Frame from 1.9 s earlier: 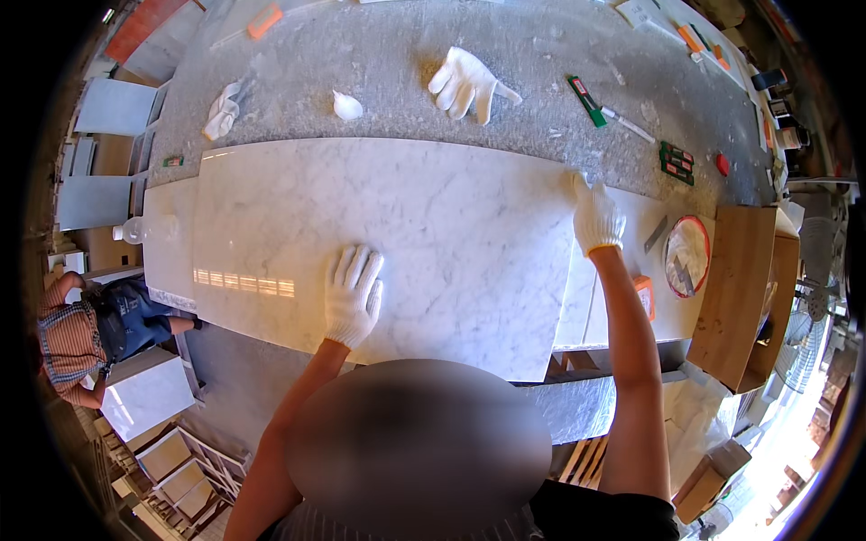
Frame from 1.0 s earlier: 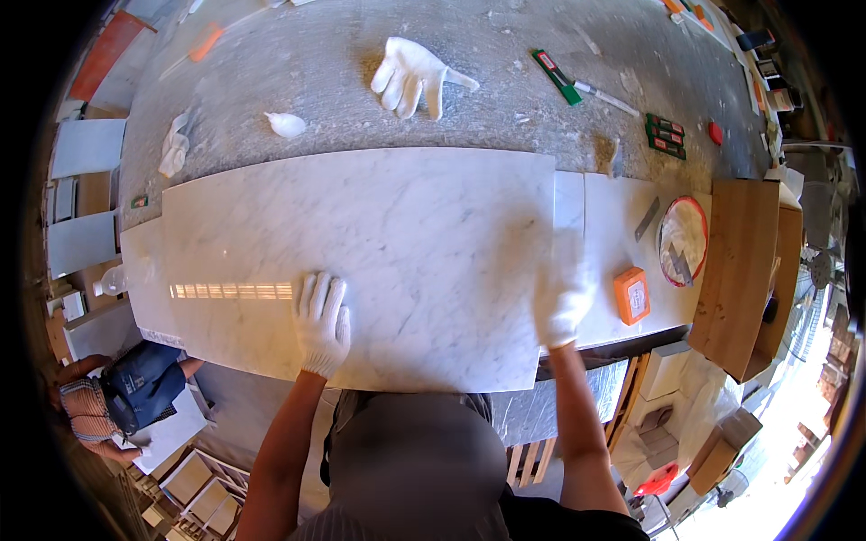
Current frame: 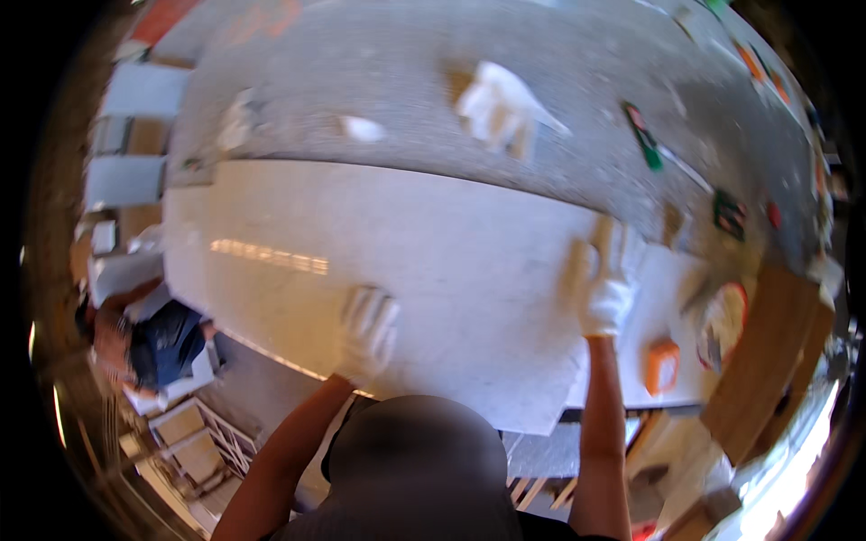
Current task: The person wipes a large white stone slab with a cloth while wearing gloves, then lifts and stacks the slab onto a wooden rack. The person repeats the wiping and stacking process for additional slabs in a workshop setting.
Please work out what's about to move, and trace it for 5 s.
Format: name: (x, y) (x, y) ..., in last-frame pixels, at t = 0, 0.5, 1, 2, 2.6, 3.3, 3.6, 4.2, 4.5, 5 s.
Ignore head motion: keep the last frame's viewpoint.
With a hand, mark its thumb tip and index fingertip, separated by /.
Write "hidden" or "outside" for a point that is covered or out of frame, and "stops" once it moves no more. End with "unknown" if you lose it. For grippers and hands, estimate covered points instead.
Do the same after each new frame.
left hand: (392, 328)/(392, 303) (402, 323)/(399, 295) (378, 352)/(375, 334) (259, 337)/(270, 332) (243, 319)/(256, 314) (247, 313)/(258, 318) (246, 310)/(258, 314) (241, 306)/(245, 317) (250, 308)/(260, 314) (248, 303)/(259, 304)
right hand: (590, 251)/(614, 225) (604, 235)/(625, 212) (549, 318)/(576, 299) (344, 390)/(346, 370) (343, 390)/(343, 371) (479, 320)/(522, 293) (578, 285)/(616, 267) (603, 253)/(633, 242) (608, 238)/(633, 221) (614, 227)/(636, 216)

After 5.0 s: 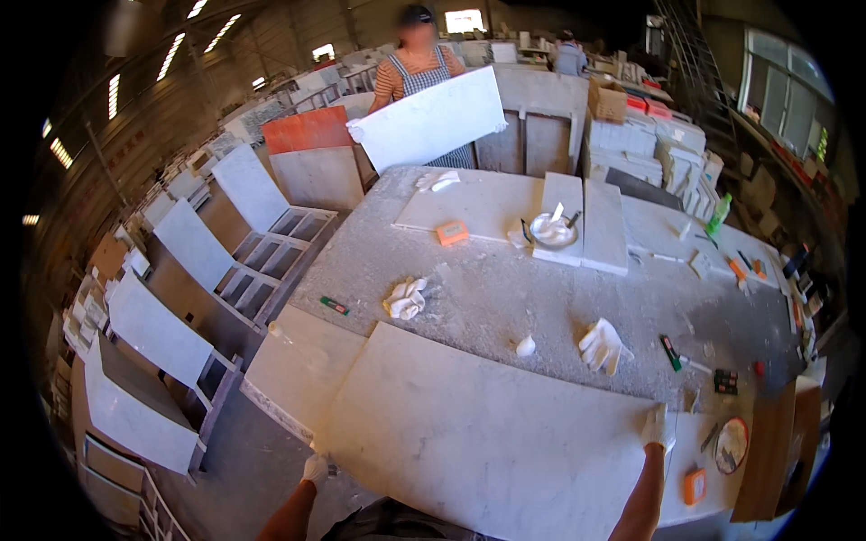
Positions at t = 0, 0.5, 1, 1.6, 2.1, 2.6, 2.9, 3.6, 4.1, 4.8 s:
left hand: (325, 450)/(333, 455) (304, 445)/(311, 457) stops
right hand: (651, 411)/(663, 402) (594, 474)/(612, 462) (610, 456)/(627, 444) (647, 410)/(658, 401) (621, 450)/(639, 441) (649, 415)/(664, 410) (650, 406)/(663, 402) (633, 428)/(648, 422) (570, 473)/(590, 462) (574, 473)/(593, 462)

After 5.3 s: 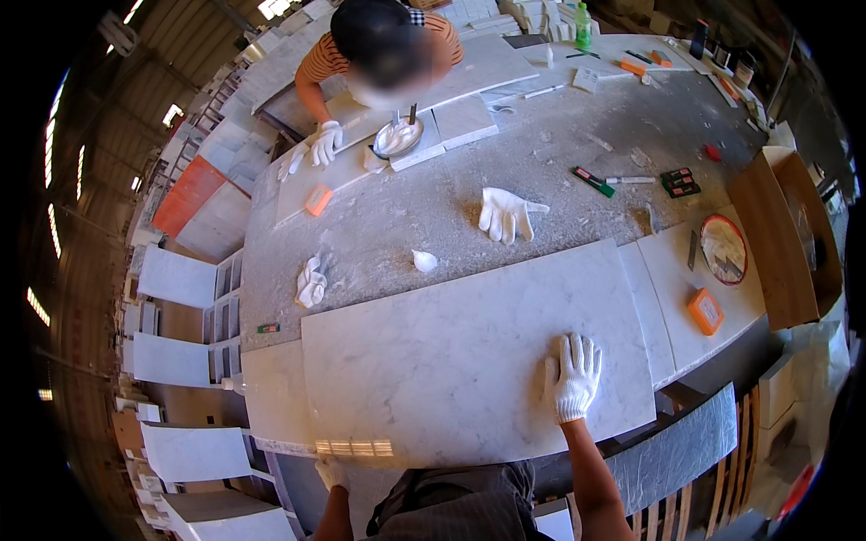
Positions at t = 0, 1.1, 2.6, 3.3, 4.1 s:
large white marble slab: (476, 365) (480, 364) (473, 360) (493, 359) (493, 359)
left hand: (328, 456)/(325, 459) (329, 463)/(329, 458) (364, 501)/(362, 499) (417, 389)/(403, 366) (421, 397)/(408, 376)
right hand: (553, 361)/(567, 341) (552, 350)/(562, 330) (540, 316)/(543, 296) (506, 256)/(512, 229) (508, 255)/(513, 233)

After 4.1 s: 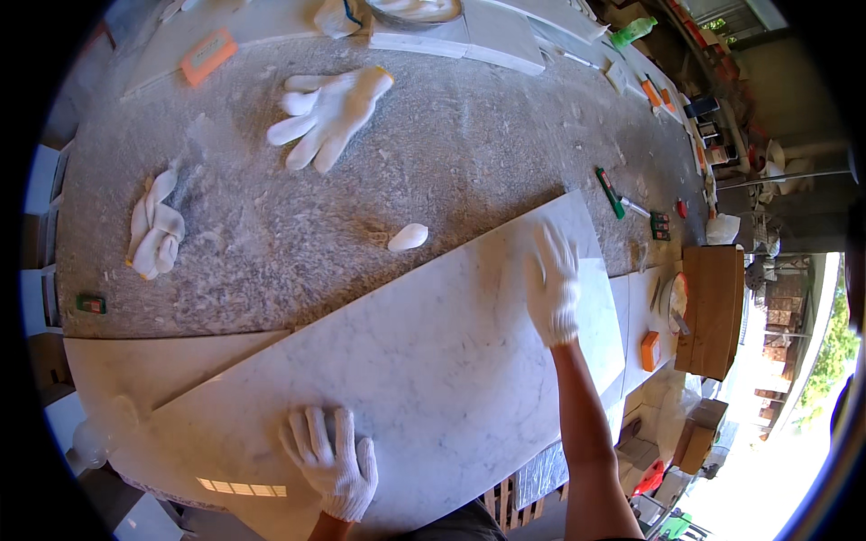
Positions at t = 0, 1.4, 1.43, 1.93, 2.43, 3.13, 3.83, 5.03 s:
large white marble slab: (433, 385) (433, 385) (433, 385) (433, 385) (433, 385) (433, 385) (408, 371) (401, 371)
clear plastic bottle with white cap: (100, 436) (100, 436) (100, 436) (100, 436) (100, 436) (100, 436) (100, 436) (125, 415)
left hand: (364, 442)/(340, 414) (365, 441)/(346, 416) (365, 441)/(346, 416) (386, 404)/(372, 376) (420, 378)/(415, 349) (415, 378)/(417, 351) (351, 379)/(325, 369) (148, 413)/(132, 399)
right hand: (528, 257)/(538, 227) (551, 353)/(557, 328) (550, 353)/(556, 329) (560, 302)/(571, 279) (579, 227)/(577, 214) (595, 335)/(606, 318) (602, 323)/(609, 307) (591, 365)/(604, 351)

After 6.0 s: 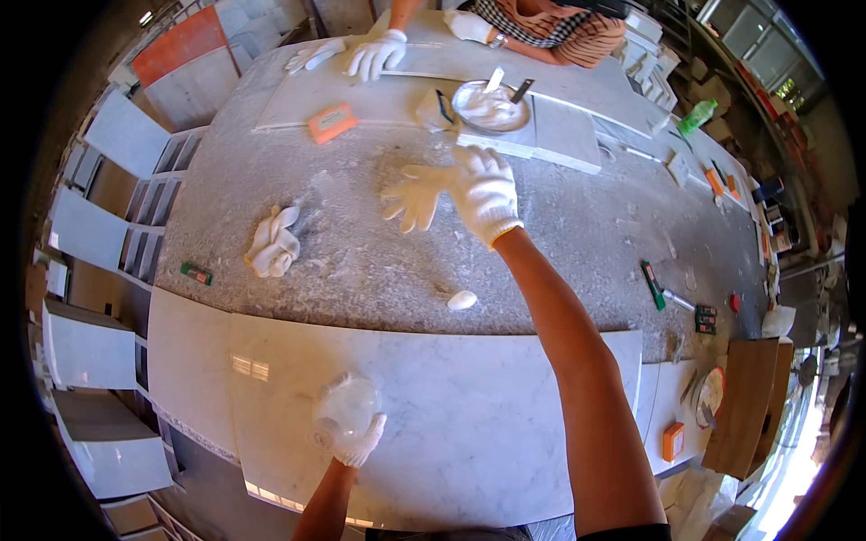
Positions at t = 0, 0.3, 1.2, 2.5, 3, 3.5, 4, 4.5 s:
loose white knit glove with yellow cuff: (422, 193) (612, 281) (630, 448) (657, 334) (655, 339) (650, 336) (650, 323) (653, 321)
clear plastic bottle with white cap: (345, 403) (375, 401) (652, 340) (422, 335) (325, 282) (341, 287) (342, 287) (319, 276)
left hand: (375, 415)/(323, 383) (390, 414)/(350, 373) (583, 340)/(615, 300) (412, 336)/(355, 301) (331, 273)/(297, 256) (339, 275)/(306, 256) (343, 280)/(306, 261) (337, 288)/(289, 273)
right hand: (461, 184)/(457, 168) (633, 328)/(645, 311) (608, 461)/(620, 443) (634, 348)/(636, 336) (645, 340)/(643, 327) (641, 343)/(640, 320) (638, 341)/(639, 319) (638, 329)/(640, 305)

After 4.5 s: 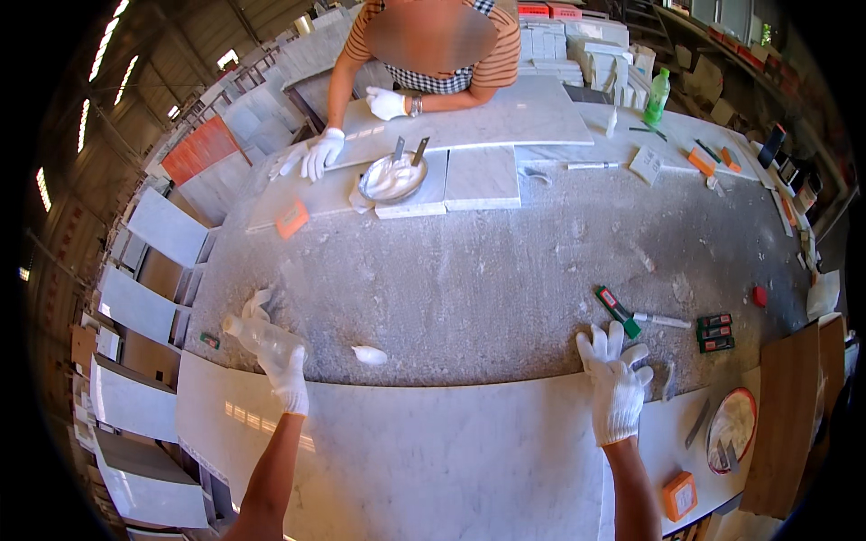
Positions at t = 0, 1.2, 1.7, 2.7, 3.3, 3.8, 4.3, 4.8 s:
loose white knit glove with yellow cuff: (612, 356) (605, 364) (612, 366) (631, 481) stops
left hand: (296, 352)/(262, 341) (353, 437)/(326, 412) (358, 434)/(334, 409) (365, 442)/(355, 420) (366, 446)/(361, 426) (367, 442)/(361, 423) stops
right hand: (597, 369)/(593, 340) (599, 378)/(594, 347) (610, 389)/(599, 365) (501, 510)/(517, 480) (583, 414)/(605, 389) (503, 483)/(510, 467) (499, 484)/(512, 467) (584, 462)/(608, 453)

